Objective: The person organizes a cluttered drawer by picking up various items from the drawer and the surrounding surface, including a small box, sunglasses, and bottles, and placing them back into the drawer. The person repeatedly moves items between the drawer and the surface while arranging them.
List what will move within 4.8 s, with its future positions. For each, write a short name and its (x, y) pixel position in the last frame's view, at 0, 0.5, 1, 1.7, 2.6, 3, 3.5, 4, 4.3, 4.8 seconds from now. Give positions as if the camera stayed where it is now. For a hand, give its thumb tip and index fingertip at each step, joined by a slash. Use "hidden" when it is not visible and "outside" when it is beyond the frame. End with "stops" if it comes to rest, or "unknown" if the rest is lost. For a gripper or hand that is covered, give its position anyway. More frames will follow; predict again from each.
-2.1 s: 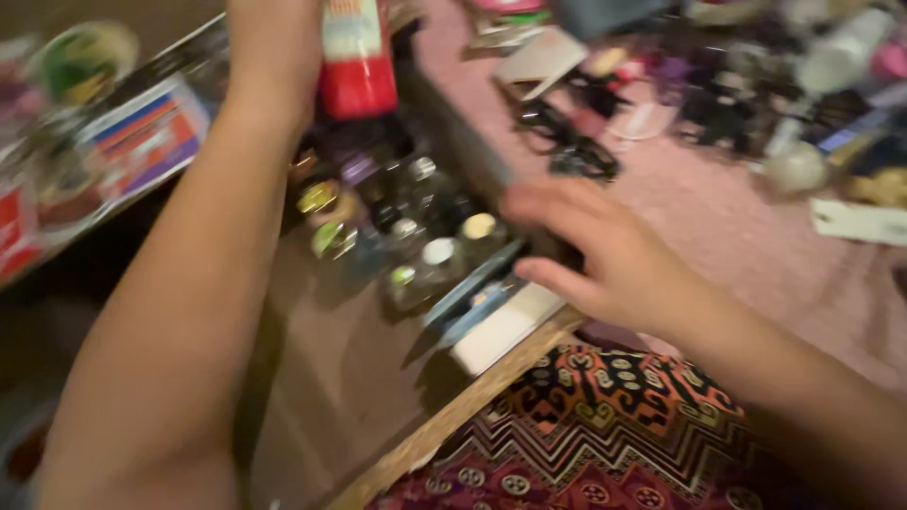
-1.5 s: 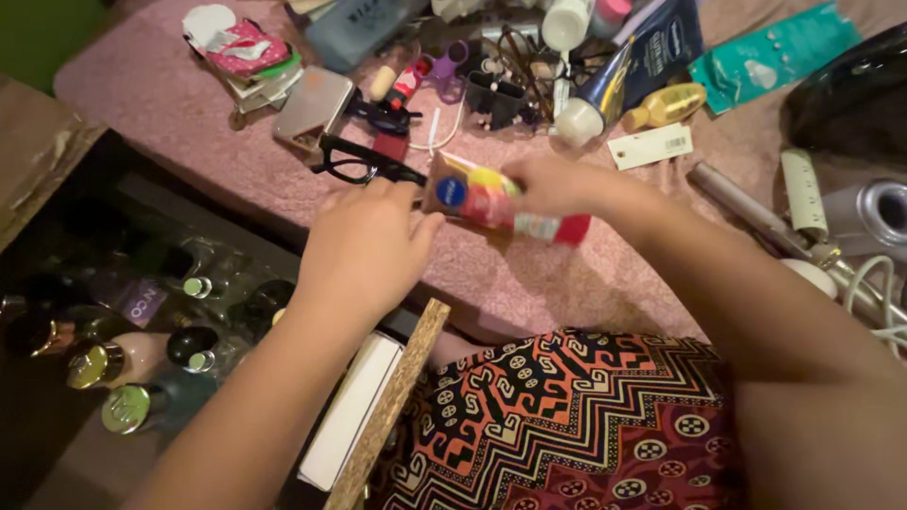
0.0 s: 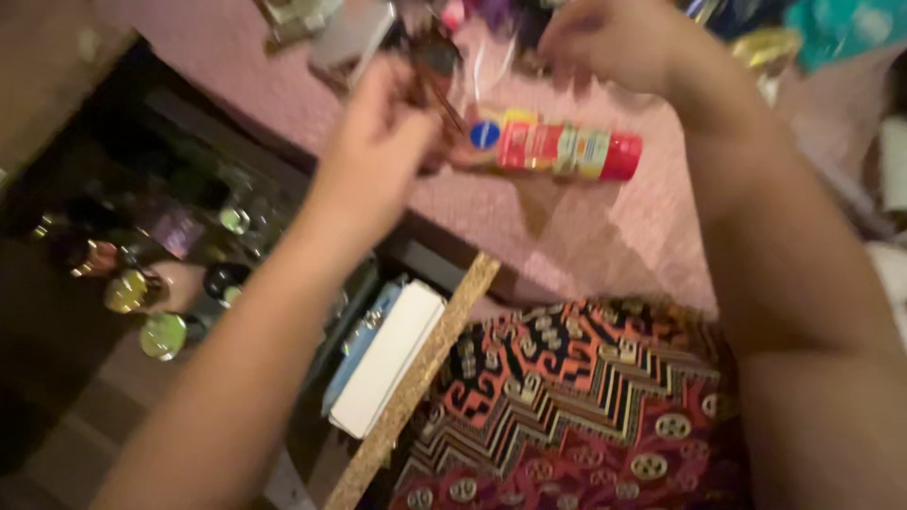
brown round eyeglasses: (437, 92) hidden hidden (352, 85) (170, 422) (306, 472) (330, 456) (317, 482) stops
thick black eyeglasses: hidden hidden (392, 300) (604, 78) hidden hidden hidden hidden hidden (203, 405)
left hand: (437, 111)/(438, 85) (349, 171)/(330, 179) (312, 128)/(318, 140) (348, 135)/(330, 104) (112, 503)/(131, 499) outside outside/(298, 494) (221, 462)/(222, 435) (181, 484)/(53, 429) (233, 465)/(217, 398)
right hand: (565, 80)/(559, 79) (423, 282)/(416, 297) (405, 353)/(402, 332) (623, 107)/(614, 79) (334, 417)/(286, 359) (343, 374)/(299, 328) (442, 196)/(428, 161) (506, 98)/(513, 73) (391, 240)/(377, 190) (354, 394)/(299, 349)

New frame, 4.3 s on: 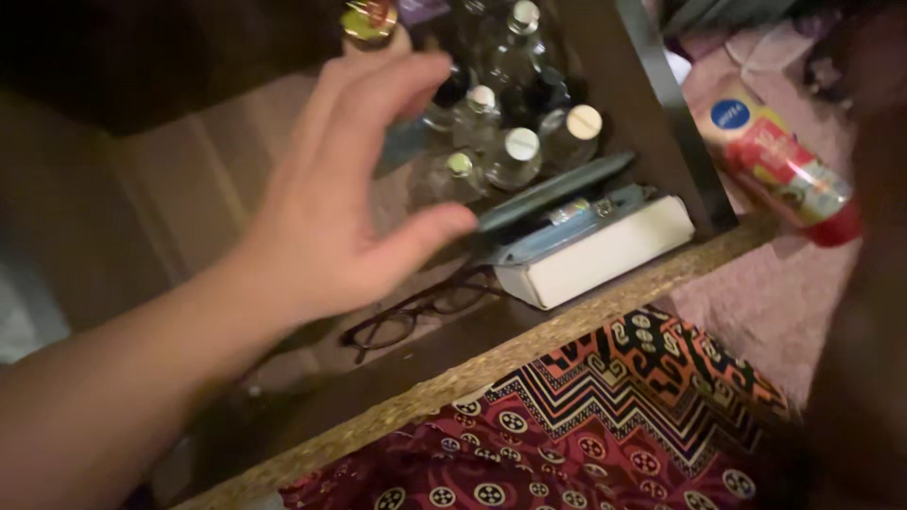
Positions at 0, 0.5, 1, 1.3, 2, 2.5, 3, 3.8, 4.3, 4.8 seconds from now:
thick black eyeglasses: hidden (483, 167) (430, 262) (414, 285) hidden hidden (354, 309) stops
thin dark eyeglasses: hidden hidden hidden hidden hidden (800, 93) (402, 224) (397, 244) hidden hidden
left hand: (470, 223)/(435, 77) (434, 243)/(456, 172) (405, 287)/(408, 246) (405, 285)/(388, 273) (608, 329)/(675, 275) (687, 230)/(758, 22) (402, 226)/(395, 208) (387, 247)/(404, 217) (548, 243)/(567, 202) (627, 317)/(708, 259)
right hand: (773, 138)/(809, 79) (605, 256)/(600, 180) (760, 110)/(753, 51) (739, 117)/(761, 42) (904, 102)/outside (794, 131)/(838, 64) (588, 227)/(584, 116) (553, 239)/(551, 153) (791, 86)/(843, 15) (815, 128)/(905, 61)

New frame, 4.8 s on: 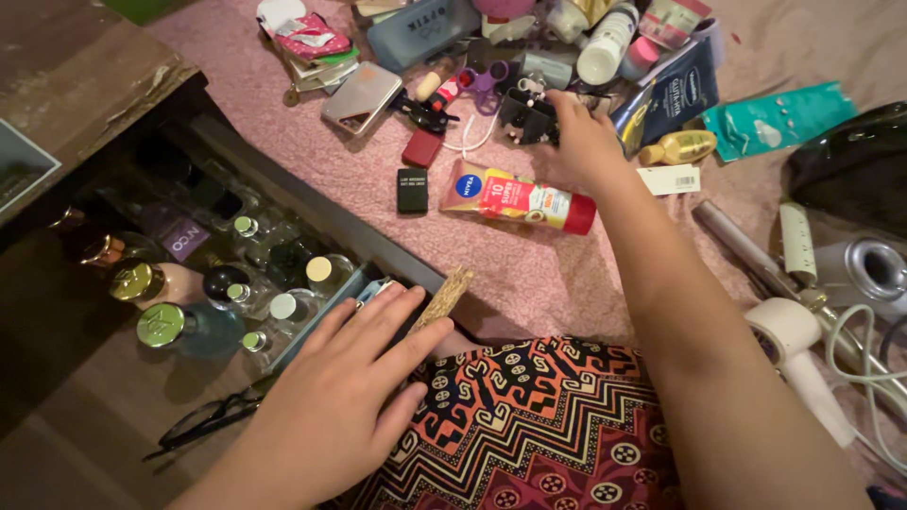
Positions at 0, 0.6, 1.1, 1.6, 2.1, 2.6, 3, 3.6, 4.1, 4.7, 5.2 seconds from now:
black sunglasses: (422, 113) (422, 113) (428, 108) (227, 349) (209, 421) (216, 409) (256, 421) (241, 423) (248, 422) hidden hidden
left hand: (416, 391)/(438, 318) (423, 387)/(450, 318) (414, 384)/(423, 308) (203, 402)/(196, 363) (198, 439)/(178, 422) (210, 429)/(191, 419) (245, 438)/(232, 406) (215, 452)/(211, 416) outside (397, 306)/(388, 262) (479, 318)/(485, 267)
right hand: (537, 152)/(552, 92) (462, 137)/(457, 81) (447, 130)/(437, 120) (283, 365)/(221, 343) (278, 410)/(227, 370) (278, 416)/(231, 376) (279, 418)/(232, 377) (270, 420)/(227, 377) (253, 427)/(217, 381) (485, 186)/(481, 153) (634, 148)/(619, 112)

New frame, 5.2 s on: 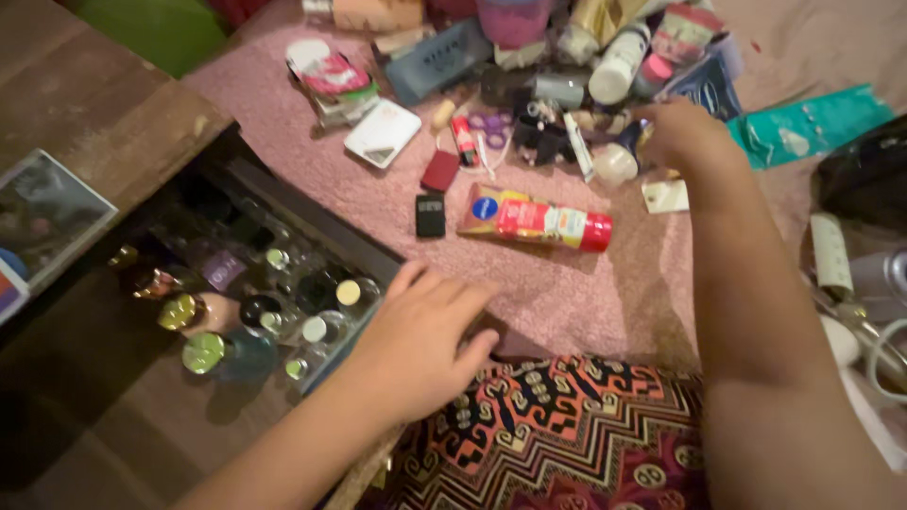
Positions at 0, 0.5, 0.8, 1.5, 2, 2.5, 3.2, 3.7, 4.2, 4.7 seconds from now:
small dark red box: (441, 170) (441, 170) (441, 170) (441, 170) (441, 170) (434, 165) (321, 251) (199, 463) (244, 413) (264, 399)
black organizer cup: (540, 139) (540, 139) (540, 139) (518, 137) (593, 206) (593, 206) (593, 206) hidden hidden hidden
dark blue Vaseline tube: (680, 113) (710, 87) (679, 108) (679, 108) (679, 108) (679, 108) hidden hidden hidden hidden
left hand: (487, 342)/(491, 290) (499, 339)/(499, 286) (485, 339)/(491, 284) (478, 332)/(484, 279) (474, 335)/(483, 282) (473, 331)/(481, 283) (298, 293)/(296, 238) (200, 444)/(183, 458) (215, 418)/(207, 448) (253, 425)/(243, 451)
right hand: (647, 155)/(629, 119) (623, 167)/(636, 101) (608, 178)/(601, 119) (543, 132)/(552, 110) (586, 142)/(591, 116) (449, 181)/(430, 165) (353, 274)/(323, 262) (317, 364)/(275, 328) (312, 369)/(274, 334) (309, 371)/(273, 338)

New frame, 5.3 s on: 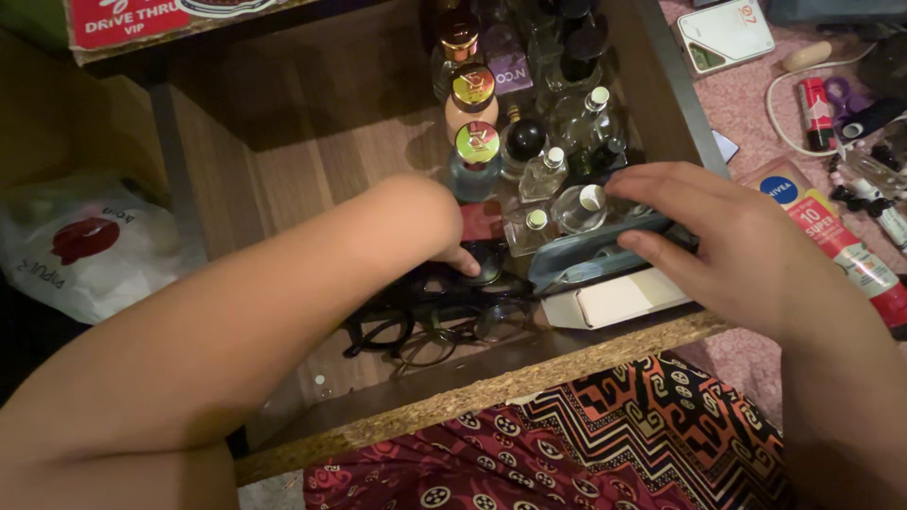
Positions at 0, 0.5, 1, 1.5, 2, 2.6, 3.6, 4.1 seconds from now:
small dark red box: (480, 221) (481, 219) (485, 216) (302, 332) (295, 389) (268, 408) stops
left hand: (476, 277)/(437, 234) (490, 237)/(448, 220) (464, 233)/(448, 212) (335, 289)/(333, 284) (336, 343)/(348, 323) (341, 335)/(342, 319) (795, 241)/(781, 210) (789, 233)/(773, 204)
right hand: (627, 243)/(620, 190) (622, 243)/(616, 189) (628, 237)/(619, 186) (644, 220)/(627, 171) (641, 223)/(629, 174) (645, 232)/(636, 180) (894, 265)/outside (862, 263)/(888, 245)

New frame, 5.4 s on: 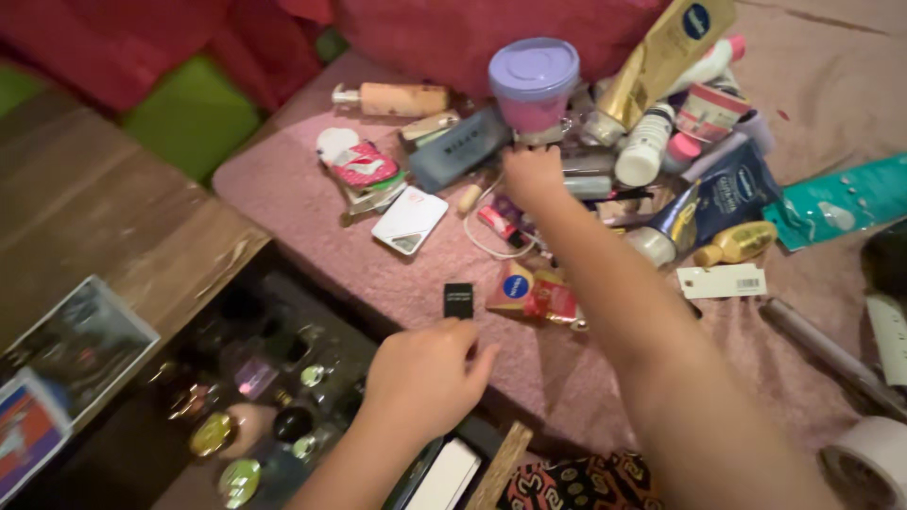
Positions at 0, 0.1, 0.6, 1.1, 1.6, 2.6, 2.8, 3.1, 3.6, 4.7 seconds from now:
translucent gray glasses case: (570, 160) (570, 166) (329, 371) outside outside outside outside outside outside hidden
blue Optik glasses case: (459, 149) (459, 149) (459, 149) (459, 149) (459, 149) (459, 149) (459, 149) (439, 140) (421, 158) outside
left hand: (496, 350)/(465, 357) (494, 344)/(467, 349) (328, 308)/(361, 278) outside outside outside outside outside outside outside
right hand: (504, 194)/(513, 164) (502, 180)/(512, 162) (420, 442)/(371, 448) outside outside (350, 464)/(335, 421) (390, 255)/(380, 250) (415, 154)/(407, 160) (394, 163)/(389, 171) outside

